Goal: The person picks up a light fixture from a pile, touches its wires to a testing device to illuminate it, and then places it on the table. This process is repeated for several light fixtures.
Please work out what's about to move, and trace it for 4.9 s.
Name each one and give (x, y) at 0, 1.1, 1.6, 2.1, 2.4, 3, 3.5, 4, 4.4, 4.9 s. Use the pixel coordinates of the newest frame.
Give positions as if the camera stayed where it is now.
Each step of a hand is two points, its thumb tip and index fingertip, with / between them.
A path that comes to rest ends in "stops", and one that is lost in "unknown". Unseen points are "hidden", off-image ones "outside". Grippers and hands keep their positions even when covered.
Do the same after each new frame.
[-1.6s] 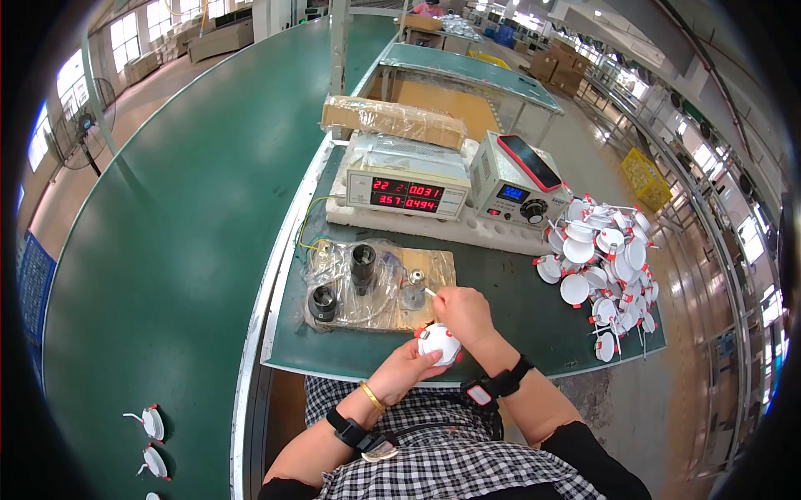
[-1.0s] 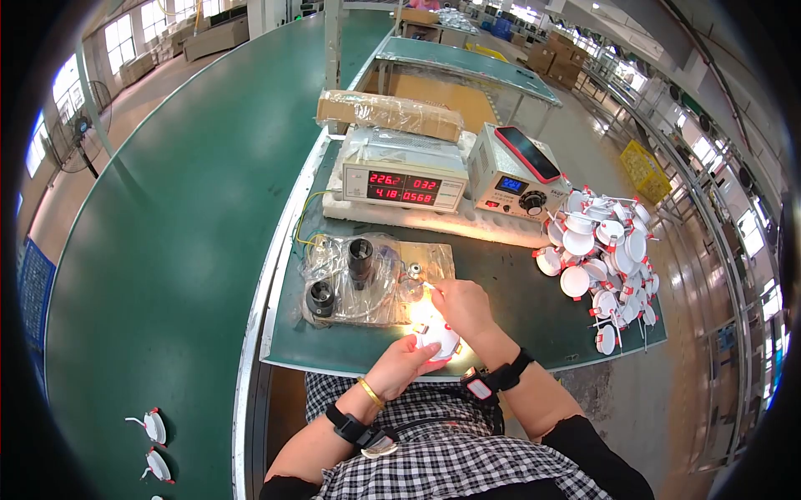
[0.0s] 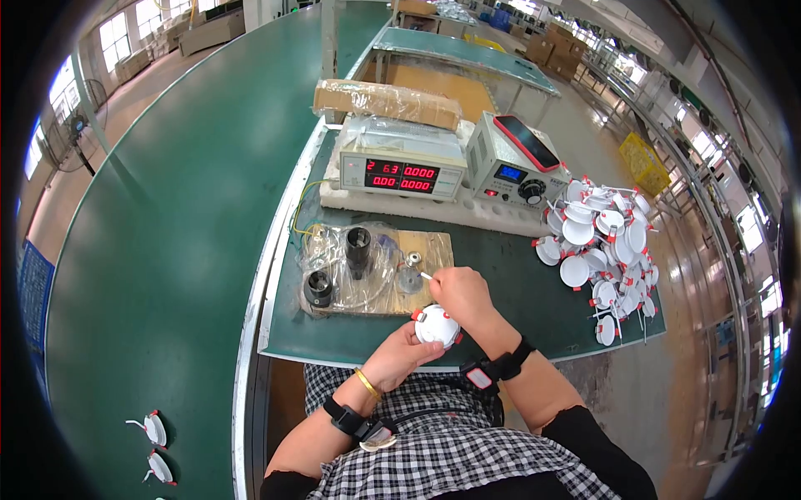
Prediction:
white round downlight with red clips: (437, 327) (439, 327) (450, 327) (231, 374) (158, 402) stops
white round downlight with red clips: hidden hidden hidden hidden hidden (486, 304) (469, 327) (463, 336) (449, 337) (436, 318)
left hand: (441, 343)/(444, 326) (438, 338)/(442, 327) (438, 340)/(443, 325) (225, 387)/(229, 364) (237, 374)/(244, 358) (455, 273)/(460, 257) (461, 270)/(467, 254) (457, 270)/(465, 259) (442, 266)/(445, 257) (443, 332)/(441, 317)
right hand: (434, 282)/(441, 287) (436, 280)/(442, 286) (436, 283)/(442, 287) (549, 215)/(551, 215) (553, 235)/(553, 235) (486, 279)/(485, 276) (467, 287)/(459, 285) (452, 296)/(450, 294) (452, 290)/(447, 287) (467, 272)/(459, 271)

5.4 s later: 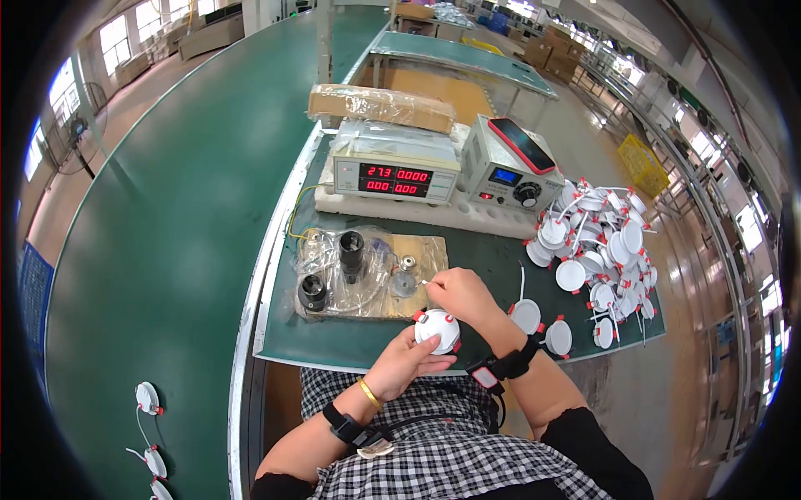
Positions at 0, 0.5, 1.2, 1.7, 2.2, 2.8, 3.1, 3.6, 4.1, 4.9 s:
white round downlight with red clips: (437, 332) (429, 319) (433, 320) (433, 320) (433, 319) (433, 319) (433, 317) (439, 317) (213, 376) (165, 378)
white round downlight with red clips: (524, 317) (524, 317) (524, 317) (524, 317) (524, 317) (524, 317) (524, 317) (524, 317) (523, 318) (436, 360)
left hand: (438, 338)/(446, 333) (426, 322)/(443, 320) (432, 326)/(445, 327) (435, 329)/(445, 327) (434, 328)/(446, 327) (432, 327)/(446, 327) (436, 330)/(447, 325) (439, 339)/(445, 324) (221, 395)/(230, 372) (423, 292)/(430, 270)
right hand: (432, 286)/(437, 291) (425, 282)/(430, 285) (425, 281)/(430, 285) (424, 281)/(430, 285) (425, 282)/(430, 285) (425, 281)/(428, 283) (425, 281)/(431, 283) (422, 280)/(430, 284) (518, 286)/(527, 285) (432, 319)/(426, 324)

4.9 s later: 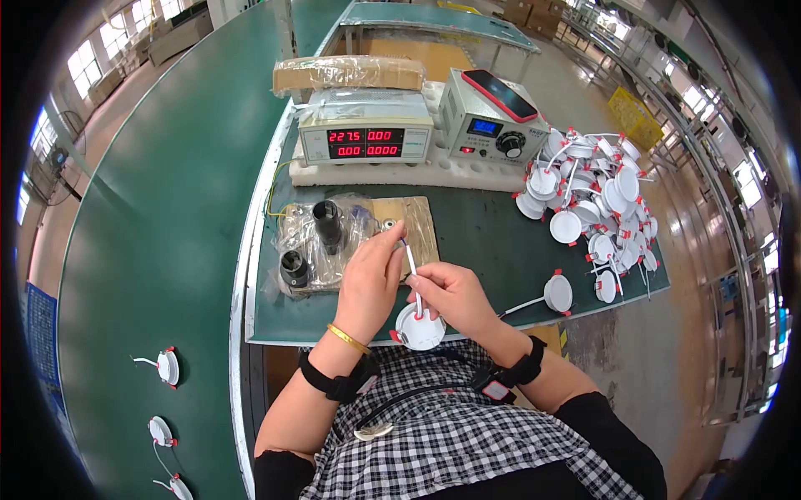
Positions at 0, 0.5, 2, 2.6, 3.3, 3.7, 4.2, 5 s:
white round downlight with red clips: (419, 326) (407, 286) (423, 289) (423, 285) (422, 285) (424, 286) (426, 289) (191, 369)
left hand: (401, 255)/(405, 230) (402, 318)/(393, 290) (418, 292)/(437, 291) (424, 294)/(437, 290) (427, 294)/(439, 290) (425, 294)/(440, 292) (402, 278)/(437, 285) (189, 384)/(196, 354)
right hand: (414, 282)/(409, 289) (429, 249)/(420, 249) (411, 246)/(419, 250) (412, 244)/(419, 250) (412, 247)/(420, 250) (410, 247)/(420, 251) (413, 248)/(422, 250) (527, 310)/(526, 308)

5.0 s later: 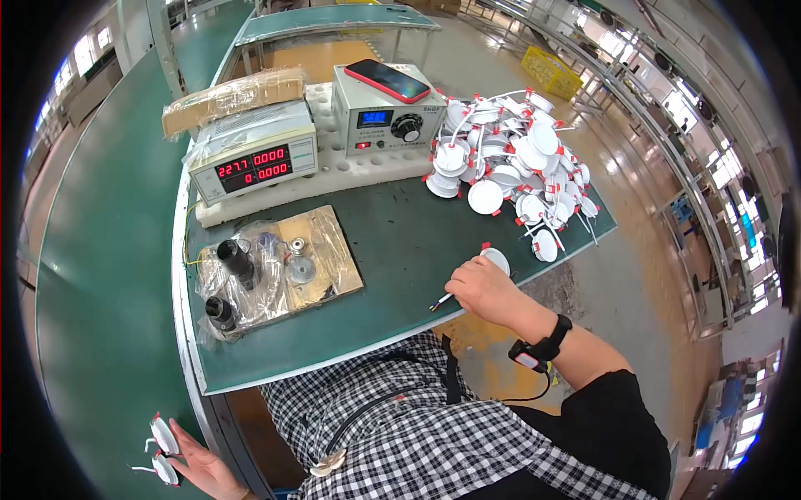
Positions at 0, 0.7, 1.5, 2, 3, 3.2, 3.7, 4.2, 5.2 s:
white round downlight with red clips: (164, 436) (151, 462) stops
white round downlight with red clips: (493, 264) (375, 341) (361, 301) (353, 317) (339, 309) stops
left hand: (167, 451)/(162, 420) (338, 269)/(345, 236) (350, 327)/(342, 302) (353, 318)/(363, 309) (339, 311)/(361, 306) (343, 312)/(362, 306) (347, 313)/(358, 305) (350, 313)/(366, 304) (354, 313)/(365, 303)
right hand: (460, 294)/(457, 293) (363, 290)/(358, 291) (361, 248)/(357, 244) (335, 267)/(342, 269) (315, 260)/(324, 262) stops

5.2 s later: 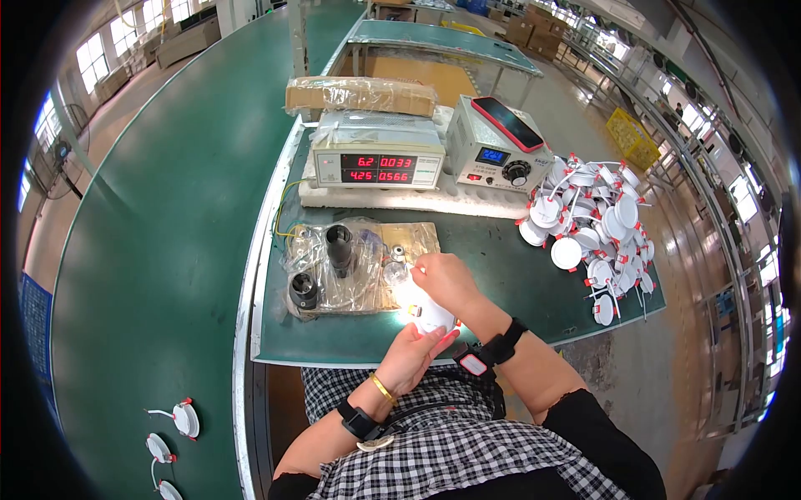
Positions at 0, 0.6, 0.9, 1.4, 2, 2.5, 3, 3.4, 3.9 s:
white round downlight with red clips: (434, 317) (434, 315) (436, 326) (208, 381) (190, 412) stops
white round downlight with red clips: (546, 212) (546, 212) (546, 212) (540, 213) (455, 330) (426, 323) (414, 300) (433, 321) (431, 315)
left hand: (441, 327)/(451, 320) (441, 327)/(450, 323) (430, 344)/(436, 323) (210, 408)/(218, 386) (443, 281)/(465, 255) (406, 286)/(411, 266) (418, 320)/(405, 293) (435, 326)/(439, 322) (427, 318)/(443, 312)
right hand: (415, 271)/(421, 274) (414, 271)/(421, 275) (418, 271)/(424, 275) (559, 183)/(558, 187) (448, 298)/(449, 305) (440, 285)/(430, 295) (455, 276)/(435, 270) (436, 265)/(435, 277) (421, 276)/(428, 285)

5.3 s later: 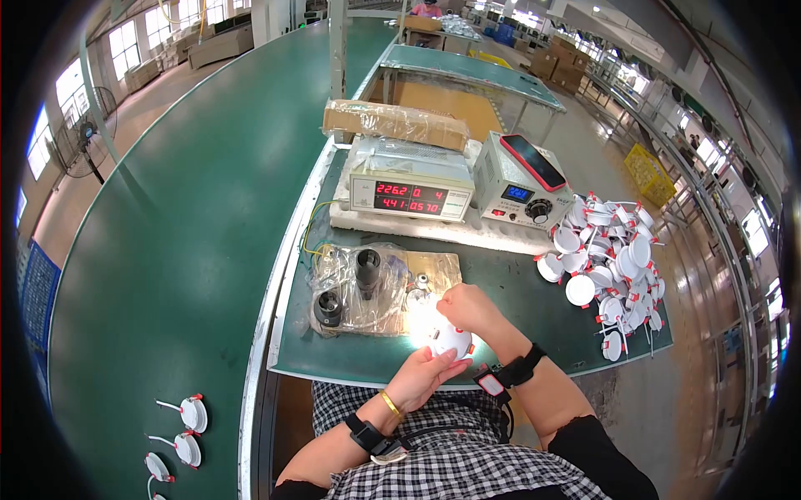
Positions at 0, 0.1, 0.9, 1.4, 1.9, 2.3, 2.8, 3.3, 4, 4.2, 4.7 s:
white round downlight with red clips: (451, 341) (451, 341) (452, 343) (452, 345) (211, 379) (184, 391) stops
white round downlight with red clips: (551, 267) (551, 267) (551, 267) (551, 267) (546, 274) (520, 323) (473, 365) (461, 328) (457, 349) (461, 348) (459, 341)
left hand: (453, 349)/(463, 348) (452, 349)/(463, 348) (436, 336)/(461, 341) (429, 336)/(456, 338) (240, 398)/(235, 374) (354, 342)/(373, 335) (460, 307)/(470, 284) (410, 329)/(414, 312) (459, 356)/(465, 347) (462, 354)/(472, 347) (452, 343)/(472, 344)
right hand: (442, 304)/(450, 312) (443, 305)/(448, 314) (443, 306)/(450, 313) (434, 303)/(442, 314) (536, 281)/(544, 266) (532, 284)/(530, 288) (470, 334)/(465, 335) (482, 298)/(474, 296) (456, 304)/(457, 310) (451, 306)/(456, 313) (447, 301)/(453, 308)

